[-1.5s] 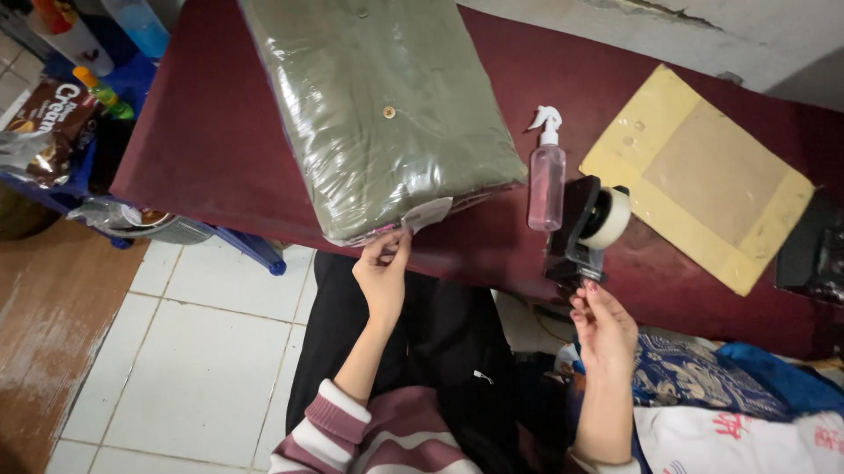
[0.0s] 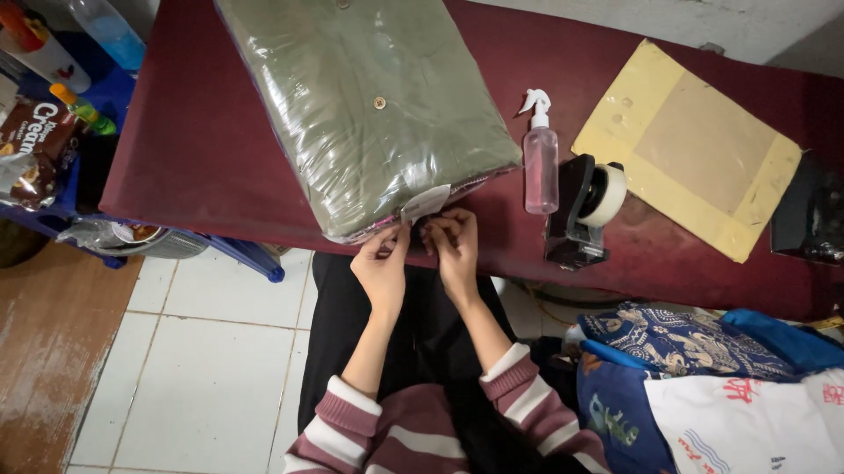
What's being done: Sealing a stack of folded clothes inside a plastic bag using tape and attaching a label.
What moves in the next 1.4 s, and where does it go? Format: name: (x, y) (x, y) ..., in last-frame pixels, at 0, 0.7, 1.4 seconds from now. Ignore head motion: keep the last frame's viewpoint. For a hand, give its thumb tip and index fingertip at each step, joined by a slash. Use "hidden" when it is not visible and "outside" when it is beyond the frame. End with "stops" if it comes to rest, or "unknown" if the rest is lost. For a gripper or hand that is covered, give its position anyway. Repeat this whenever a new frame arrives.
left hand: (404, 230)/(401, 225) (404, 232)/(399, 226) (348, 267)/(343, 278)
right hand: (433, 225)/(445, 216) (429, 216)/(442, 211) (476, 256)/(471, 246)

